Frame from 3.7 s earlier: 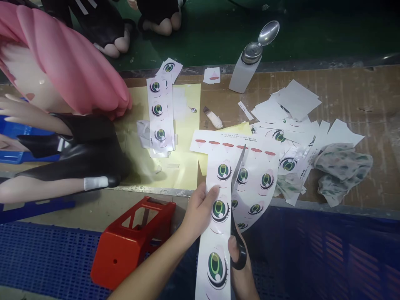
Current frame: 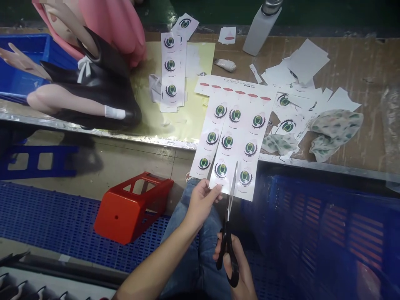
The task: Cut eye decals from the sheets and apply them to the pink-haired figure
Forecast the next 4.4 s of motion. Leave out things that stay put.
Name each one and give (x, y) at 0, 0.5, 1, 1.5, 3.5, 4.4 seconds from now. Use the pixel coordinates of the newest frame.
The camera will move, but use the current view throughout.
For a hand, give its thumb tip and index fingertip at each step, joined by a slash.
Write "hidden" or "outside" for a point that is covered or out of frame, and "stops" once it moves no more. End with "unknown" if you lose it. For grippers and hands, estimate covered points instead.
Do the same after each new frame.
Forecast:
black-handled scissors: (227, 220) (224, 220) (229, 202) (234, 196) (244, 158) (281, 136)
large eye decal sheet: (231, 137) (229, 136) (230, 135) (236, 136) (243, 120) (275, 112)
left hand: (225, 184)/(217, 190) (223, 176)/(224, 178) (228, 172)/(225, 177) (229, 173)/(227, 180) (228, 163)/(220, 171) (300, 155)/(278, 179)
right hand: (226, 249)/(217, 236) (219, 248)/(213, 236) (224, 220)/(216, 213) (228, 208)/(219, 209) (241, 155)/(234, 158) (283, 138)/(260, 144)

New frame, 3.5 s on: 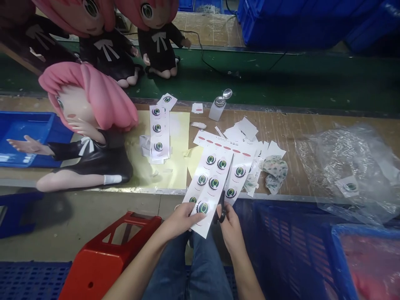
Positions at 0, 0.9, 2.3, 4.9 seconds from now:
black-handled scissors: (223, 204) (244, 184) (254, 199) (273, 172)
large eye decal sheet: (217, 175) (230, 178) (225, 174) (222, 169)
left hand: (209, 213)/(206, 217) (248, 212)/(242, 226) (239, 196)/(233, 210) (180, 162)/(171, 158)
right hand: (219, 204)/(215, 202) (244, 189)/(232, 189) (298, 216)/(264, 224) (292, 188)/(271, 191)

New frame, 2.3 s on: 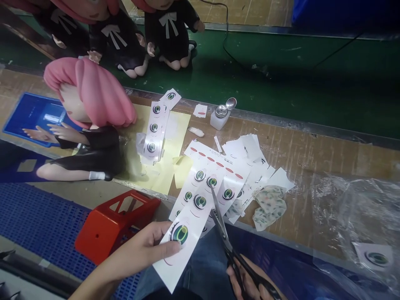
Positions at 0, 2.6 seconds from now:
black-handled scissors: (224, 235) (256, 214)
left hand: (186, 246)/(182, 252) (166, 169)/(160, 163)
right hand: (257, 282)/(225, 264) (264, 248)/(249, 231)

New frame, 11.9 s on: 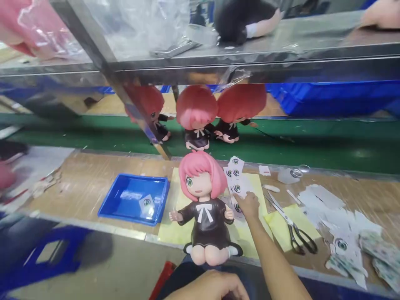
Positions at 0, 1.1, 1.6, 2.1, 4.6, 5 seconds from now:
stack of eye decal strips: (236, 187) (296, 241) outside outside (360, 266) (328, 237)
left hand: outside (320, 296)/(277, 259) (385, 299)/(367, 272) outside (396, 265)/(360, 245) outside/(383, 249)
right hand: (237, 194)/(244, 193) (294, 247)/(278, 229) outside/(386, 255) (389, 270)/(349, 241) outside (329, 292)/(304, 254)

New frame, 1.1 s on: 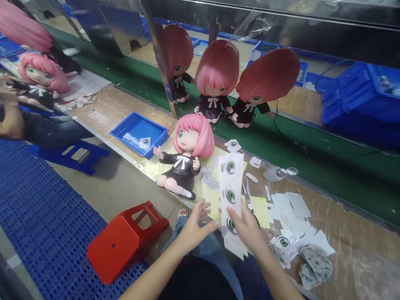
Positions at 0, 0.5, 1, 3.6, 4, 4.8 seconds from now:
stack of eye decal strips: (232, 203) (229, 253) (233, 282) (258, 221) (251, 199) (233, 211)
left hand: (219, 224)/(210, 205) (251, 231)/(261, 228) (255, 261)/(270, 264) (275, 217)/(269, 210) (280, 215)/(280, 213) (238, 204)/(244, 198)
right hand: (227, 203)/(226, 192) (294, 240)/(284, 224) (270, 220)/(262, 203) (232, 244)/(217, 241) (229, 230)/(232, 211) unknown

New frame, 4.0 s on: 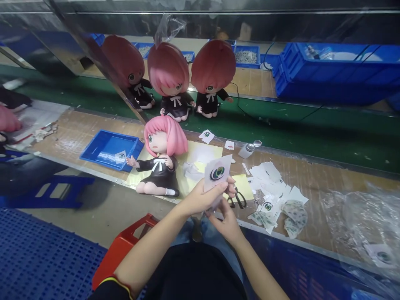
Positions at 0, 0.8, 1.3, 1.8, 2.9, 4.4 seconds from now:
black-handled scissors: (237, 195) (237, 195) (237, 195) (237, 195) (237, 195) (272, 199)
stack of eye decal strips: (216, 179) (208, 195) (187, 185) (234, 203) (218, 243) (211, 212)
left hand: (229, 183)/(235, 183) (213, 188)/(217, 181) (188, 169)/(190, 162) unknown

